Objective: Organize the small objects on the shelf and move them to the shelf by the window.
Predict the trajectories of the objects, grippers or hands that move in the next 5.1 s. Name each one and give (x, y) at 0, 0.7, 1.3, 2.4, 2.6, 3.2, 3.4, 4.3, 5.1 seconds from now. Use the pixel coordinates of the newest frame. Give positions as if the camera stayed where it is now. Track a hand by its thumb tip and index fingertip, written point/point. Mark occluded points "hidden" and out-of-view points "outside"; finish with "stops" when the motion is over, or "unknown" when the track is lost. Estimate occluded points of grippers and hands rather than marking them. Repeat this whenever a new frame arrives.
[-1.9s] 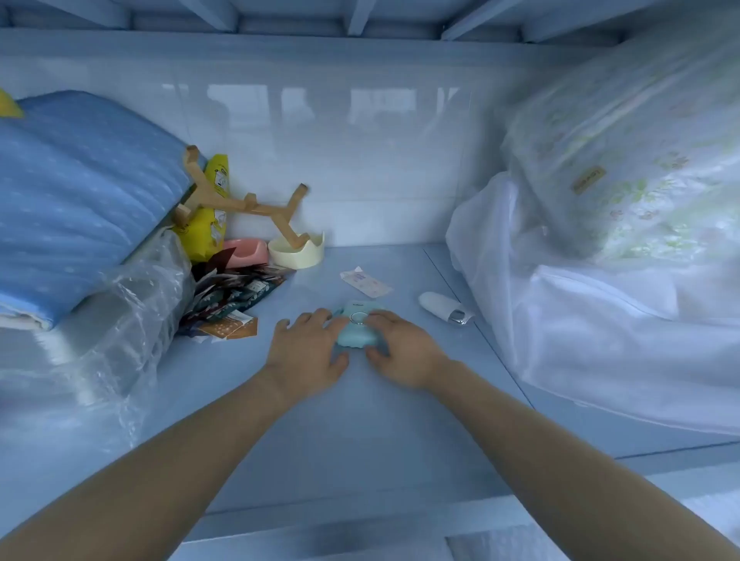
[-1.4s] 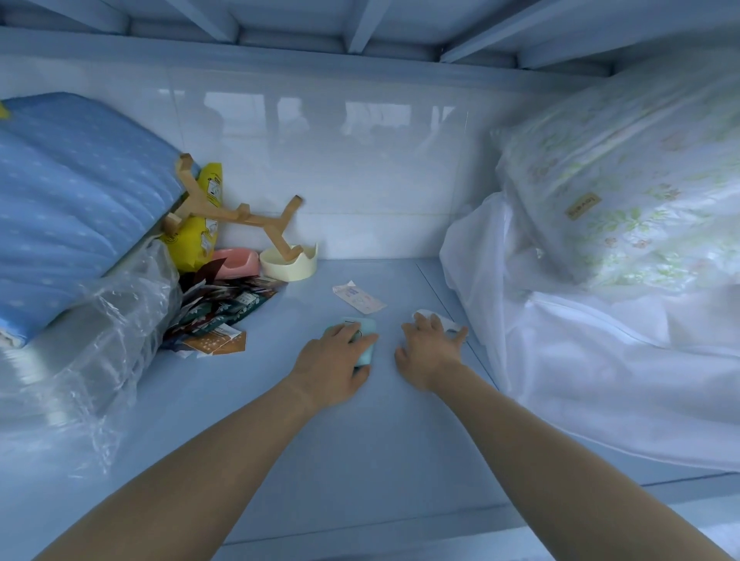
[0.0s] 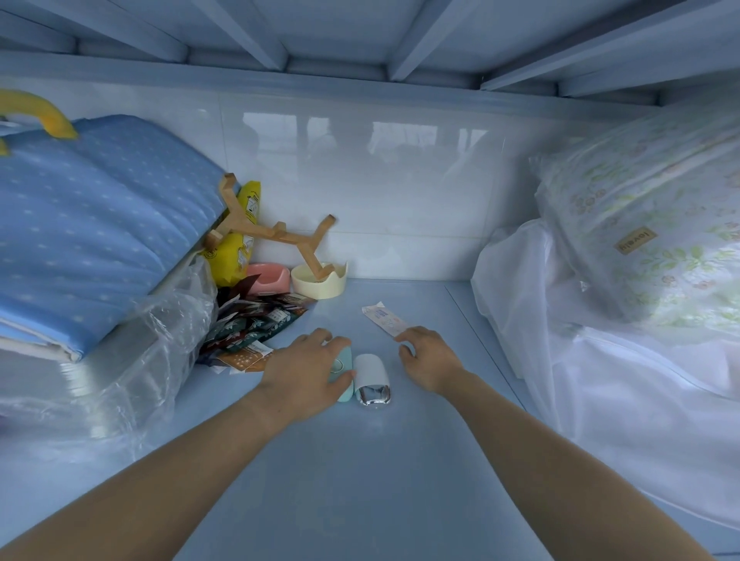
teal toy camera: (341, 372) (321, 357) (321, 357) (333, 371) (336, 369) (349, 377) (350, 377) (351, 376) (349, 392)
white mini shaver with chrome end: (371, 379) (375, 378) (385, 378) (400, 373) (403, 372) (408, 377) (407, 378) (402, 381) (392, 408)
small flat white-pink packet: (387, 319) (389, 341) (400, 368) (395, 381) (388, 376) (384, 403) stops
left hand: (354, 367)/(351, 335) (384, 386)/(376, 358) (393, 396)/(381, 385) (357, 397)/(349, 358) (361, 393)/(362, 365) (379, 403)/(374, 370) (375, 401)/(366, 371) (374, 402)/(377, 383) (361, 425)/(380, 390)
right hand: (404, 347)/(397, 339) (402, 368)/(395, 356) (409, 399)/(397, 392) (431, 394)/(404, 371) (402, 398)/(394, 364) (404, 406)/(404, 393) (395, 414)/(400, 389) (395, 414)/(398, 379) (387, 436)/(391, 415)

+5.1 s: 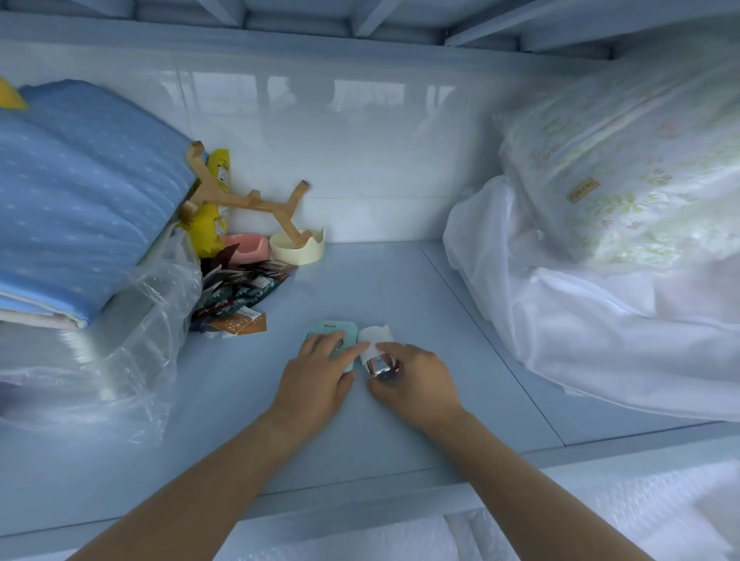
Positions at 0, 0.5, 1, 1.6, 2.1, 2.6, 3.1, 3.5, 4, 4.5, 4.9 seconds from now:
teal toy camera: (336, 344) (332, 345) (333, 341) (330, 342) (333, 342) (361, 357) (474, 432) hidden hidden hidden hidden
white mini shaver with chrome end: (377, 350) (379, 359) (383, 351) (372, 349) (373, 358) (392, 370) (533, 457) hidden hidden hidden hidden
small flat white-pink packet: (370, 350) (370, 350) (370, 350) (367, 358) (370, 363) (427, 402) (515, 462) hidden hidden hidden hidden
left hand: (351, 369)/(365, 338) (363, 373)/(357, 341) (359, 374)/(356, 377) (355, 369)/(353, 358) (338, 380)/(352, 361) (356, 391)/(371, 373) (444, 448)/(474, 419) unknown
right hand: (374, 375)/(376, 358) (368, 397)/(379, 344) (375, 376)/(382, 348) (366, 373)/(371, 357) (390, 385)/(380, 358) (404, 395)/(391, 365) (529, 473)/(524, 432) unknown

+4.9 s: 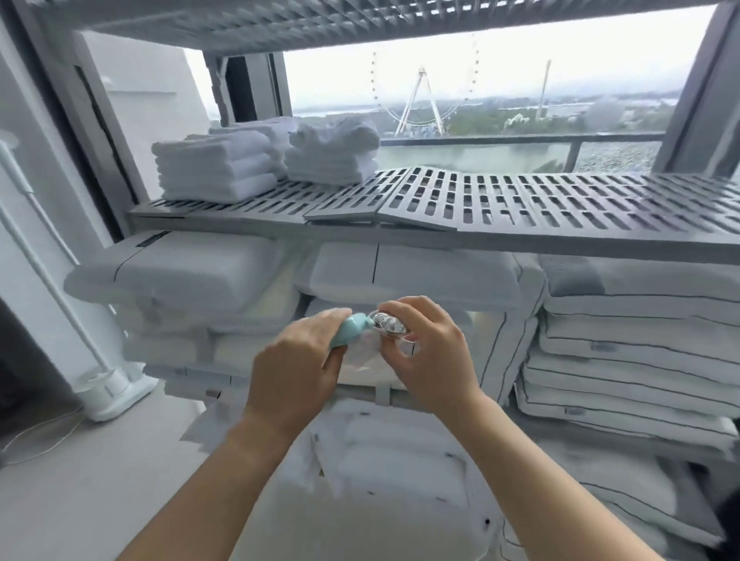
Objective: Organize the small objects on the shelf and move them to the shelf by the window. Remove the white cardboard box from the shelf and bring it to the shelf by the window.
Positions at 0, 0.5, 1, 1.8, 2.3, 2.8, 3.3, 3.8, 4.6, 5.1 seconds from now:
teal toy camera: (350, 329) (465, 218) (501, 176) (487, 201) (486, 201) (483, 203) (483, 203) hidden hidden hidden
white mini shaver with chrome end: (387, 323) (508, 207) (537, 169) (512, 203) (515, 198) (518, 203) (518, 203) hidden hidden hidden
small flat white-pink packet: (363, 350) (484, 237) (512, 194) (500, 207) (508, 210) (517, 218) (517, 218) hidden hidden hidden
left hand: (343, 348)/(347, 314) (463, 235)/(466, 200) (497, 190)/(505, 161) (481, 211)/(493, 196) (493, 217)/(493, 198) (521, 216)/(513, 204) (466, 251)/(456, 241) outside unknown
right hand: (387, 334)/(378, 310) (505, 216)/(504, 191) (532, 176)/(533, 155) (516, 211)/(506, 200) (500, 216)/(504, 200) (522, 217)/(520, 208) (480, 245)/(474, 238) outside unknown

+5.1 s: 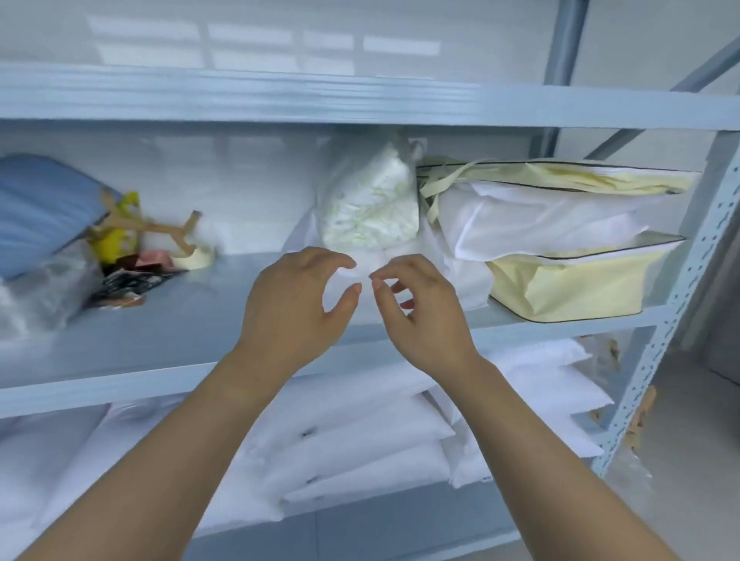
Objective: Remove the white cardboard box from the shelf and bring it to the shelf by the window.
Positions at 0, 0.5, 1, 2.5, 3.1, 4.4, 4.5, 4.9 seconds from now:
left hand: (356, 285)/(351, 268) (144, 205)/(147, 183) (29, 124)/(37, 98) outside outside outside outside outside
right hand: (376, 282)/(369, 278) (164, 198)/(159, 194) (61, 118)/(52, 109) outside outside outside outside outside

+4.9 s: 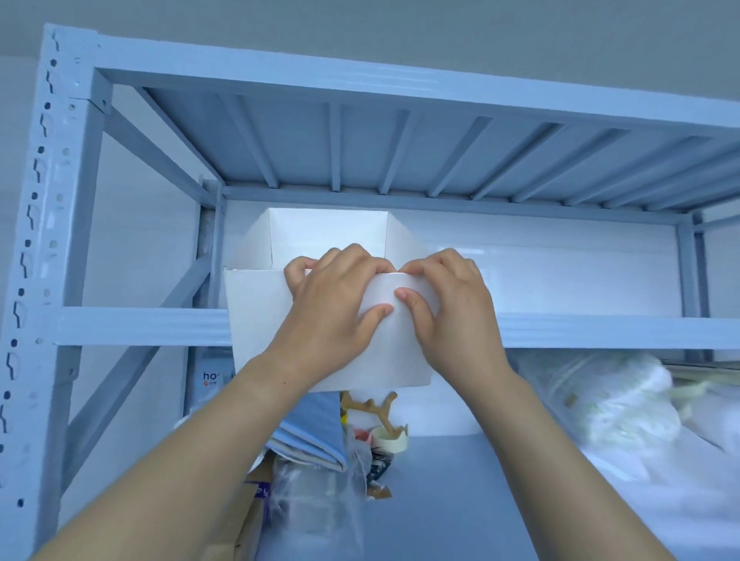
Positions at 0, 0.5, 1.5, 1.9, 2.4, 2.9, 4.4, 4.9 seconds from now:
white cardboard box with red label: (328, 301) (464, 356) outside hidden hidden hidden hidden hidden
left hand: (390, 301)/(392, 274) (546, 417)/(553, 381) outside unknown
right hand: (405, 287)/(402, 274) (597, 408)/(581, 374) outside unknown

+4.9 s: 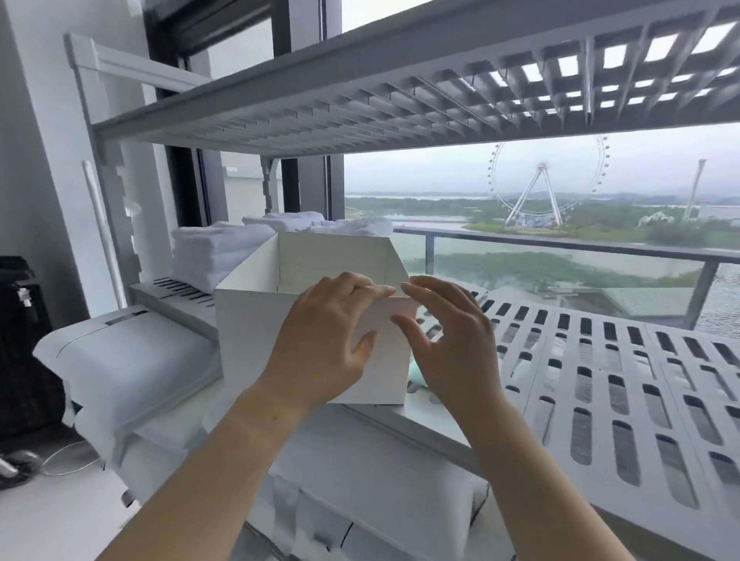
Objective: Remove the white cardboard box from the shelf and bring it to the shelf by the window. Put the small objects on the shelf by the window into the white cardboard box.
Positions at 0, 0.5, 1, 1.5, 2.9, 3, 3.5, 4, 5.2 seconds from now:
white mini shaver with chrome end: (478, 378) (478, 378) (481, 378) (505, 376) (352, 241) (346, 235) (337, 250) (328, 276) (336, 353)
left hand: (375, 332)/(389, 288) (472, 377)/(489, 341) (490, 393)/(462, 352) (482, 391)/(472, 349) (311, 253)/(320, 223) (315, 253)/(327, 223) (327, 255)/(334, 238) (319, 285)/(330, 260) (306, 305)/(314, 291)
right hand: (397, 315)/(405, 287) (485, 328)/(484, 309) (478, 372)/(478, 374) (502, 388)/(523, 391) (346, 249)/(335, 225) (341, 246)/(330, 219) (334, 263)/(334, 224) (324, 277)/(332, 270) (348, 342)/(351, 323)

